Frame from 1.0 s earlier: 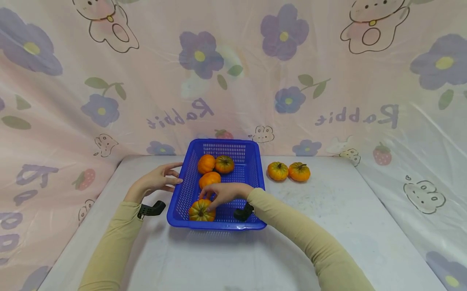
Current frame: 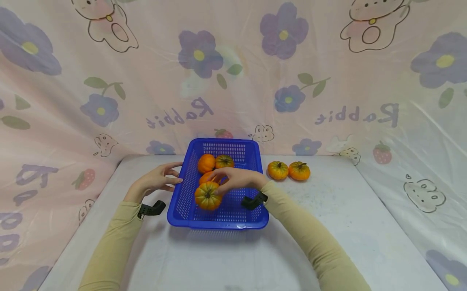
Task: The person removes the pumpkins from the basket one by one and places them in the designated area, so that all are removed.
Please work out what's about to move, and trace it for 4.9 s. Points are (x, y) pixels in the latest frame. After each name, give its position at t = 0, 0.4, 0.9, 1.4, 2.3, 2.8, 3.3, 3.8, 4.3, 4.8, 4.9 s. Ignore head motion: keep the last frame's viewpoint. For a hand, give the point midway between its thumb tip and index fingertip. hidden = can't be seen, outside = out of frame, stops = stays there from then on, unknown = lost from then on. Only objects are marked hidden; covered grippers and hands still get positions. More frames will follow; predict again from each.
small orange pumpkin: (208, 196) (215, 184) (233, 176) (255, 160) (296, 145) (311, 148) (318, 154) (323, 161) (323, 167) (322, 173) (322, 174)
right hand: (212, 189) (221, 177) (239, 169) (263, 154) (308, 142) (324, 148) (332, 154) (336, 161) (337, 168) (335, 174) (335, 175)

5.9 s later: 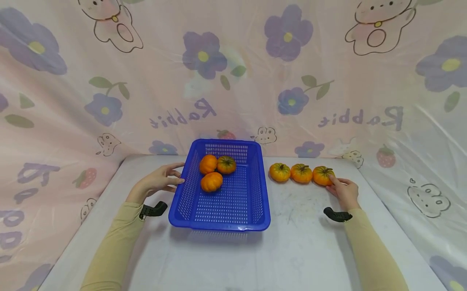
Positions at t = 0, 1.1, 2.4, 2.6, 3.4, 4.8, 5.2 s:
right hand: (338, 178) (348, 169) (282, 146) (270, 148) (234, 162) (214, 180) (213, 182)

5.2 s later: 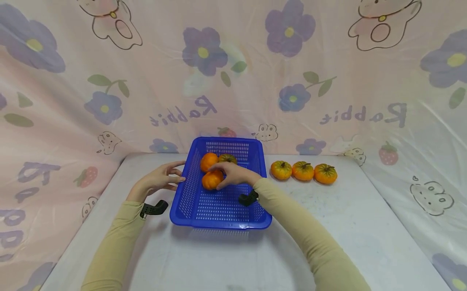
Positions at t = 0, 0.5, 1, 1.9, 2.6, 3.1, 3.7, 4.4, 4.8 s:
small orange pumpkin: (212, 179) (213, 178) (213, 177) (214, 178) (215, 179) (220, 173) (233, 163) (261, 158) (275, 160)
right hand: (214, 181) (214, 180) (215, 179) (216, 174) (216, 173) (223, 165) (241, 155) (271, 150) (287, 152)

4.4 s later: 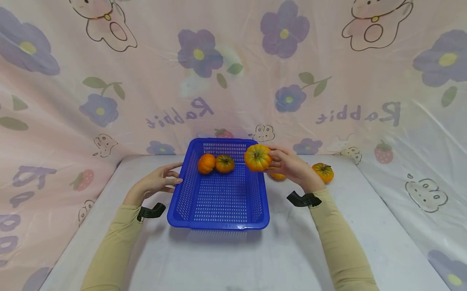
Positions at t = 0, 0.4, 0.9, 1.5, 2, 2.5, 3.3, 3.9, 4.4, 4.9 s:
small orange pumpkin: (258, 158) (273, 160) (286, 173) (288, 188) stops
right hand: (268, 150) (284, 152) (297, 166) (299, 181) (298, 185) (299, 186) (302, 186) (305, 165) (280, 151) (254, 149)

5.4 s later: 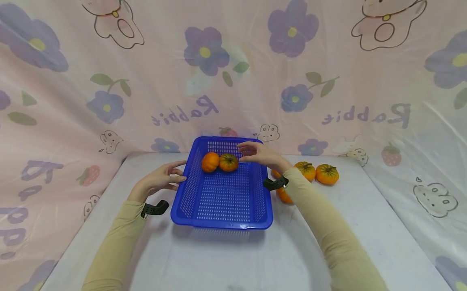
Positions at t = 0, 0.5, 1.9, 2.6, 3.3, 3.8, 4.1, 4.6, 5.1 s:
right hand: (240, 154) (233, 160) (229, 159) (229, 163) (229, 165) (229, 166) (229, 166) (229, 167) (231, 163)

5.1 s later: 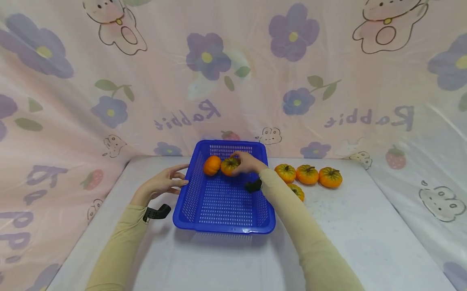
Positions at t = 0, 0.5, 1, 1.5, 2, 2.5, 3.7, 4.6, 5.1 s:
small orange pumpkin: (231, 167) (235, 160) (246, 156) (256, 160) (270, 165) (288, 176) (321, 196) (316, 199) (314, 196)
right hand: (233, 167) (237, 160) (248, 156) (259, 158) (273, 164) (294, 177) (327, 197) (321, 199) (320, 196)

